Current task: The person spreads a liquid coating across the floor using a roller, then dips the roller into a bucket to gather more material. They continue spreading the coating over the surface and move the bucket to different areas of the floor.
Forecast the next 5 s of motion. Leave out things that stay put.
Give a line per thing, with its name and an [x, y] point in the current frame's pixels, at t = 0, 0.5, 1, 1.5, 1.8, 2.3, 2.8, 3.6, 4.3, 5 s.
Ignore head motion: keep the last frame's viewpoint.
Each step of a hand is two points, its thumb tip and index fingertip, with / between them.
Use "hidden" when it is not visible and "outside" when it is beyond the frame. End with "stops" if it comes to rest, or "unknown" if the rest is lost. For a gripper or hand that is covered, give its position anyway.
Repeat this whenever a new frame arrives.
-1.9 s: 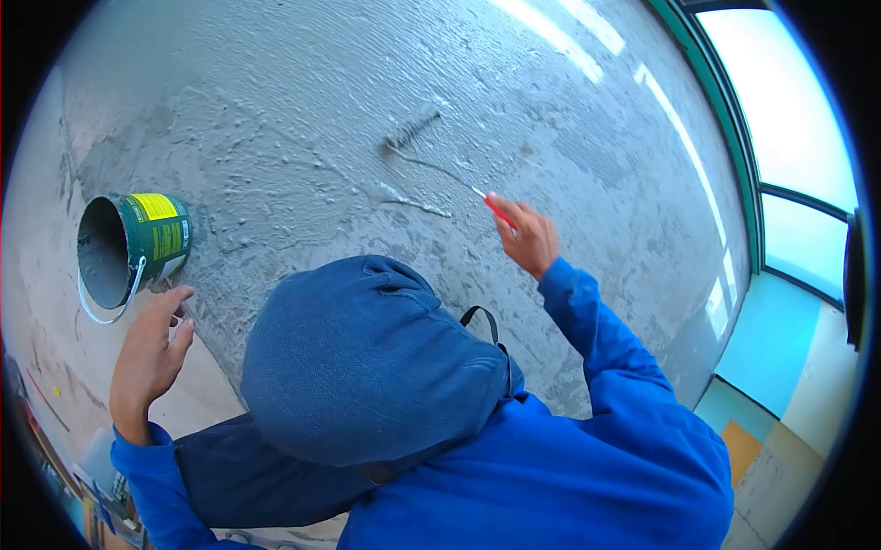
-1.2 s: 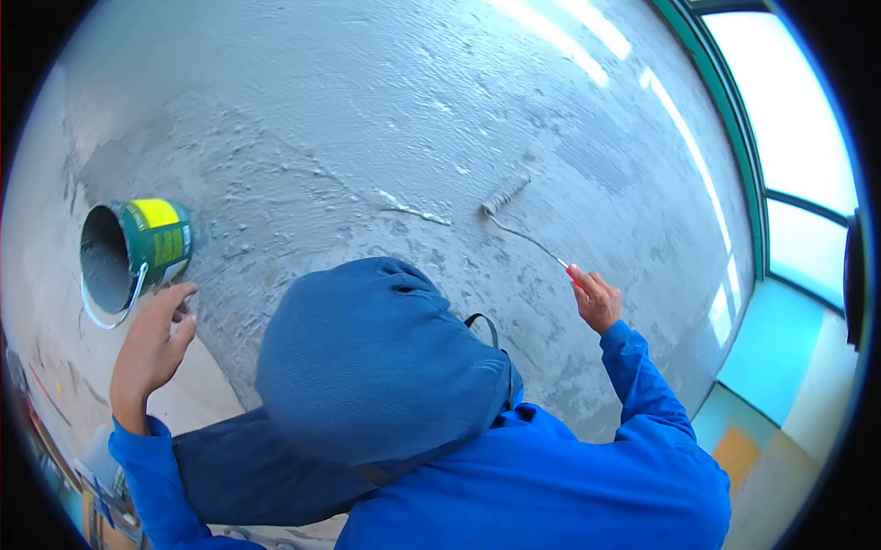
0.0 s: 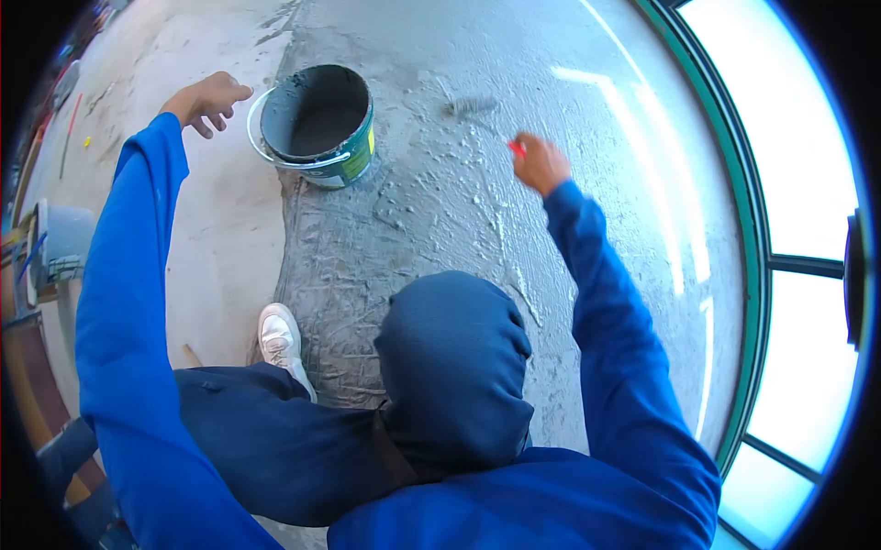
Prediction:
paint roller with red handle: [483, 125] [526, 318] [459, 150] [446, 165] [474, 300] [500, 307] [515, 250] [507, 282] [484, 269] [447, 241]
green bucket with yellow label and white handle: [318, 125] [323, 123] [314, 126] [217, 124] [194, 155] stops
left hand: [248, 95]/[235, 100] [260, 119]/[266, 121] [281, 43]/[277, 48] [171, 59]/[189, 57] [136, 92]/[158, 89] [123, 127]/[126, 116] [212, 53]/[227, 26] [277, 164]/[298, 148] [282, 237]/[299, 231] [272, 255]/[288, 246]
right hand: [522, 154]/[517, 146] [548, 381]/[553, 366] [496, 188]/[498, 171] [480, 212]/[483, 197] [496, 369]/[505, 355] [519, 371]/[527, 356] [541, 306]/[545, 293] [527, 342]/[529, 324] [505, 331]/[511, 318] [472, 299]/[477, 282]

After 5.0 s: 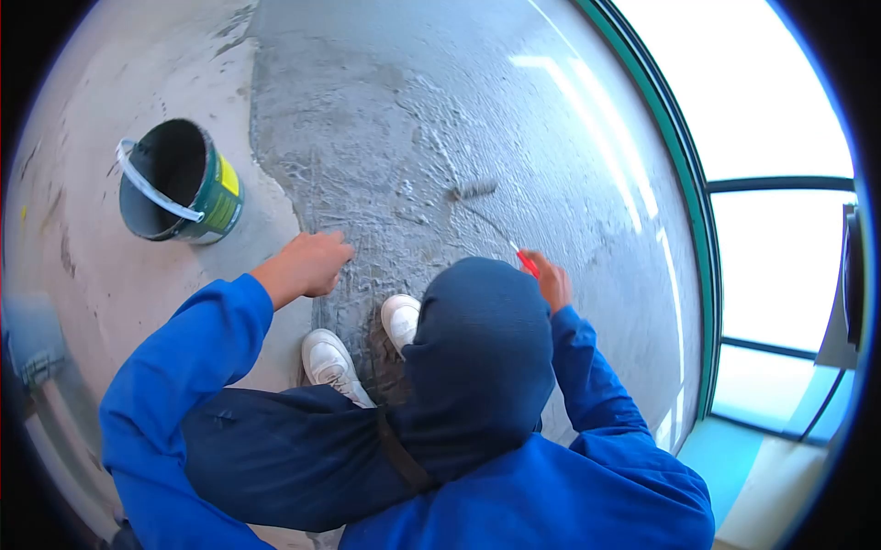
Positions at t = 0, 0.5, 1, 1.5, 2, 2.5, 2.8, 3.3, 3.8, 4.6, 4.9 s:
paint roller with red handle: [490, 224] [432, 69] [422, 68] [476, 221] [464, 214] [407, 54] [395, 30] [430, 115] [473, 251] [436, 45] [429, 38]
left hand: [329, 275]/[342, 261] [328, 277]/[334, 264] [335, 283]/[343, 272] [348, 276]/[356, 267] [341, 276]/[349, 267] [342, 266]/[351, 258] [344, 261]/[353, 255] [348, 269]/[358, 260] [351, 271]/[360, 263] [349, 263]/[358, 255] [352, 266]/[359, 256]
right hand: [525, 268]/[525, 253] [465, 74]/[463, 68] [456, 82]/[452, 74] [522, 285]/[522, 270] [504, 257]/[505, 241] [439, 64]/[438, 57] [420, 35]/[421, 29] [466, 148]/[468, 134] [542, 317]/[541, 302] [472, 50]/[472, 45] [459, 49]/[459, 42]

